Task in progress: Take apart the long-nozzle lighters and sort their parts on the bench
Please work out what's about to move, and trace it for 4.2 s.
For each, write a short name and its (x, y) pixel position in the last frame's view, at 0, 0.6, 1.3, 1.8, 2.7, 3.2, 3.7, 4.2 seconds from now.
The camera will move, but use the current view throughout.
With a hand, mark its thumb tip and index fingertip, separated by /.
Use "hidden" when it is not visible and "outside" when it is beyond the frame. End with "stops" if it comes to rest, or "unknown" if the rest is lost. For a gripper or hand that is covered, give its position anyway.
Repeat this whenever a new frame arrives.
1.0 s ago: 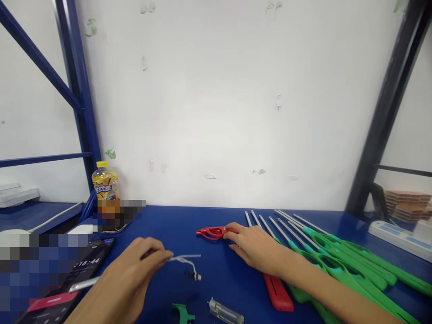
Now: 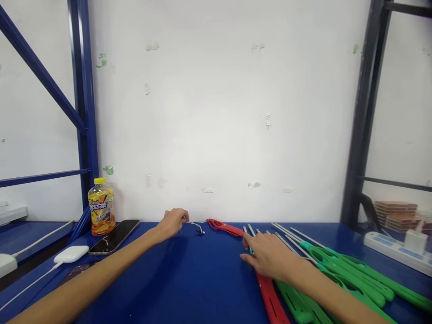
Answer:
red long-nozzle lighter body: (268, 292) (275, 280) hidden hidden (207, 298) (204, 294) stops
small screwdriver: hidden hidden (277, 242) (256, 262) (249, 269) (243, 271) (242, 258) (238, 256)
left hand: (190, 222)/(187, 221) (197, 236)/(214, 225) unknown
right hand: (246, 252)/(246, 245) (253, 238)/(248, 235) (248, 229)/(275, 252) (265, 219)/(278, 250) (257, 230)/(266, 265) (243, 253)/(241, 289) (232, 265)/(242, 260) (237, 243)/(236, 251)

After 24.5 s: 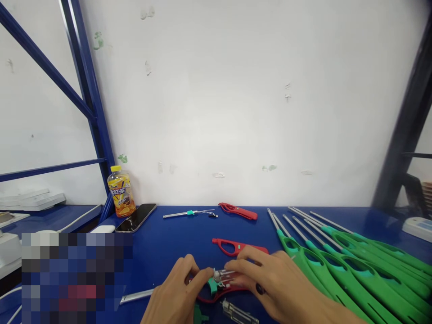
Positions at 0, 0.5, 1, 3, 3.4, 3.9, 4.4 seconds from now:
red long-nozzle lighter body: (223, 291) (225, 289) (229, 286) (224, 284) (224, 282) stops
small screwdriver: (260, 288) (260, 289) (263, 282) (300, 255) stops
clear fuel tank: (227, 274) (226, 276) (227, 268) (261, 306) stops
metal nozzle with wires and green trigger: (169, 290) (171, 288) (170, 291) (176, 287) (171, 278) (171, 282) (160, 268)
left hand: (189, 287)/(214, 273) (187, 290)/(211, 272) (199, 284)/(216, 265) (180, 284)/(194, 280) (177, 288)/(195, 273) (181, 282)/(197, 270) (185, 265)/(192, 255)
right hand: (244, 276)/(225, 269) (252, 277)/(224, 269) (247, 266)/(229, 262) (247, 292)/(238, 275) (247, 292)/(240, 276) (247, 292)/(241, 276) (248, 287)/(245, 275)

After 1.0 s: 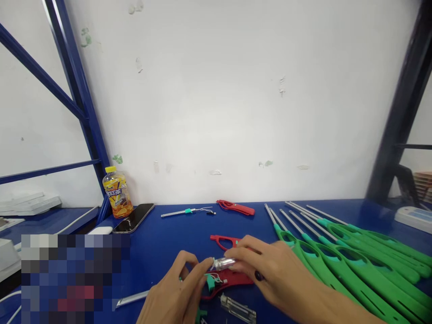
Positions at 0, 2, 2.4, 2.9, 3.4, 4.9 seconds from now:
red long-nozzle lighter body: (226, 281) (221, 279) (222, 277) (222, 276) (222, 275) (225, 269)
small screwdriver: (259, 275) (295, 248) (295, 249) (296, 247) (297, 248) (300, 247)
clear fuel tank: (224, 264) (258, 299) stops
metal nozzle with wires and green trigger: (167, 289) (174, 284) (169, 276) (169, 280) (156, 266) (195, 208)
left hand: (197, 280)/(213, 261) (178, 281)/(191, 277) (175, 286)/(193, 270) (179, 280)/(194, 267) (181, 263)/(189, 252) (196, 208)/(198, 209)
right hand: (243, 260)/(225, 258) (244, 286)/(235, 270) (244, 286)/(237, 271) (244, 286)/(238, 271) (245, 281)/(243, 270) (246, 280)/(249, 267)

